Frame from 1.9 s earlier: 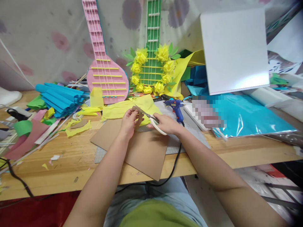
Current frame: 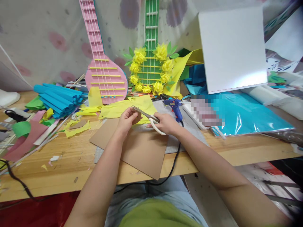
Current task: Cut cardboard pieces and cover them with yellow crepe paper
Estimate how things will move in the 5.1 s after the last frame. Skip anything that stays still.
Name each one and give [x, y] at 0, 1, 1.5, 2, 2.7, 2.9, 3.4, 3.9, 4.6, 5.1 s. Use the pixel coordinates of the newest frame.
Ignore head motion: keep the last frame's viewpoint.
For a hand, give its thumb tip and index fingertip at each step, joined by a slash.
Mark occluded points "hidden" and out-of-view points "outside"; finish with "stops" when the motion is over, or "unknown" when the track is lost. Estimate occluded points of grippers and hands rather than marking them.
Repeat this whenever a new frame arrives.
white-handled scissors: [150, 119] [154, 111] [150, 112] [154, 109] [150, 111] [151, 110] [152, 109] [147, 118] stops
curved cardboard piece with yellow paper on one side: [139, 116] [140, 118] [145, 122] [147, 117] [138, 109] [138, 110] [136, 108] [127, 108] [127, 108] [126, 106]
left hand: [140, 113]/[138, 113] [141, 114]/[139, 113] [144, 114]/[142, 116] [147, 118]/[141, 117] [144, 114]/[133, 114] [147, 118]/[138, 114] [147, 117]/[141, 117] [136, 111]/[132, 112] stops
right hand: [147, 125]/[155, 124] [147, 119]/[152, 118] [145, 125]/[150, 120] [149, 120]/[152, 117] [145, 124]/[150, 120] [145, 123]/[150, 119] [146, 121]/[151, 117] [145, 128]/[150, 122] stops

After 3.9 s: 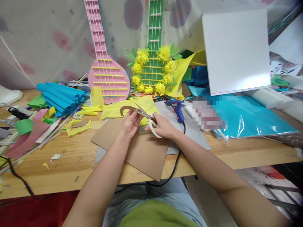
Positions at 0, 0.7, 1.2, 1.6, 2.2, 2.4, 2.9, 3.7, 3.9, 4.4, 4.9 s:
white-handled scissors: [149, 118] [149, 118] [149, 119] [150, 119] [156, 110] [156, 110] [154, 111] [156, 113] [156, 113] [153, 119] [152, 120]
curved cardboard piece with yellow paper on one side: [129, 108] [130, 108] [128, 106] [128, 105] [135, 108] [138, 108] [139, 109] [142, 111] [141, 110] [133, 108] [131, 107]
left hand: [138, 111]/[134, 112] [139, 111]/[136, 110] [140, 111]/[135, 110] [140, 111]/[136, 110] [147, 117]/[143, 116] [148, 117]/[144, 117] [150, 118]/[148, 118] [146, 114]/[145, 109] [147, 114]/[147, 112] [138, 112]/[136, 112] [137, 111]/[134, 112]
right hand: [147, 128]/[152, 123] [147, 128]/[153, 123] [147, 127]/[154, 123] [148, 125]/[155, 123] [150, 115]/[154, 117] [149, 116]/[153, 117] [147, 122]/[152, 117] [153, 121]/[152, 119] [154, 119]/[155, 121] [153, 129]/[158, 124] [152, 129]/[158, 124]

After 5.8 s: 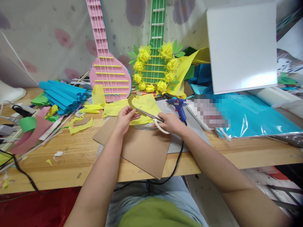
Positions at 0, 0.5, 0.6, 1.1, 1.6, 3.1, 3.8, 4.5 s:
right hand: [152, 125]/[161, 123] [156, 124]/[163, 121] stops

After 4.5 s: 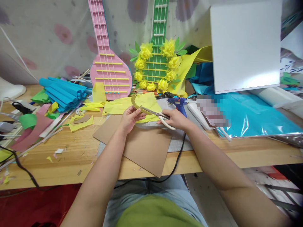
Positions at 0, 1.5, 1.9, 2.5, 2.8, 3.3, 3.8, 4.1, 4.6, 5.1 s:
white-handled scissors: [159, 115] [159, 116] [158, 116] [160, 116] [159, 116] [164, 104] [164, 104] [162, 106] [160, 108] [160, 108]
curved cardboard piece with yellow paper on one side: [135, 105] [135, 106] [135, 104] [137, 107] [136, 107] [141, 108] [141, 110] [142, 112] [140, 113] [140, 114]
left hand: [142, 110]/[140, 109] [142, 110]/[139, 110] [141, 109]/[139, 109] [143, 111]/[141, 111] [142, 110]/[141, 111] [147, 112]/[145, 112] [147, 111]/[146, 112] [141, 107]/[141, 110] stops
right hand: [157, 123]/[166, 121] [158, 123]/[168, 121] [156, 122]/[165, 121] [159, 122]/[169, 120] [157, 122]/[168, 121] [154, 117]/[159, 113] [155, 115]/[160, 112] [155, 119]/[159, 114] [153, 123]/[158, 116] [153, 122]/[158, 115]

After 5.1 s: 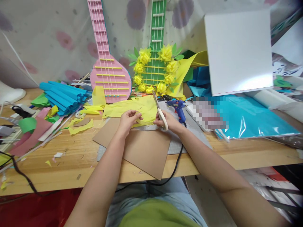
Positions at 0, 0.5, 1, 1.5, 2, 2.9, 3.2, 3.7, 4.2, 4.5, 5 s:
white-handled scissors: [159, 110] [161, 109] [169, 106] [168, 105] [160, 109] [162, 110] [161, 110] [152, 115] stops
curved cardboard piece with yellow paper on one side: [139, 117] [138, 119] [145, 120] [149, 123] [142, 114] [144, 116] [135, 112] [132, 108] [129, 110] [130, 111] [128, 108]
blue hot glue gun: [178, 107] [178, 107] [178, 107] [178, 107] [178, 107] [178, 107] [178, 107] [178, 107] [178, 106] [178, 103] [159, 101]
left hand: [143, 112]/[139, 114] [136, 107]/[138, 115] [146, 120]/[149, 117] [152, 121]/[151, 122] [146, 116]/[143, 117] [141, 113]/[146, 115] [133, 108]/[137, 110] [131, 111]/[133, 111] [128, 107]/[130, 113] [130, 108]/[131, 113] [133, 107]/[130, 109]
right hand: [153, 124]/[157, 118] [153, 121]/[158, 116] [157, 114]/[162, 112] [157, 113]/[161, 112] [152, 121]/[157, 116] [153, 119]/[156, 117] [160, 118]/[162, 116] [154, 118]/[153, 112] [178, 116]/[186, 115] [172, 107]/[176, 109] [148, 108]/[151, 107]

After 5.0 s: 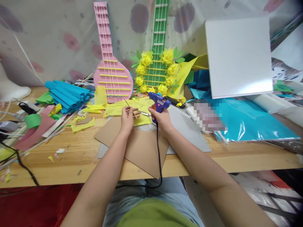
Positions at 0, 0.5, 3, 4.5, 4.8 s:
curved cardboard piece with yellow paper on one side: [130, 107] [135, 110] [145, 124] [139, 121] [139, 121]
blue hot glue gun: [159, 102] [155, 107] [158, 105] [156, 113] [156, 113]
left hand: [134, 107]/[131, 108] [140, 111]/[136, 110] [147, 116]/[146, 119] [138, 113]/[137, 116] [139, 113]/[137, 117]
right hand: [149, 108]/[152, 107] [143, 116]/[150, 110] [151, 112]/[153, 111] [153, 115]/[157, 122] [152, 116]/[157, 123]

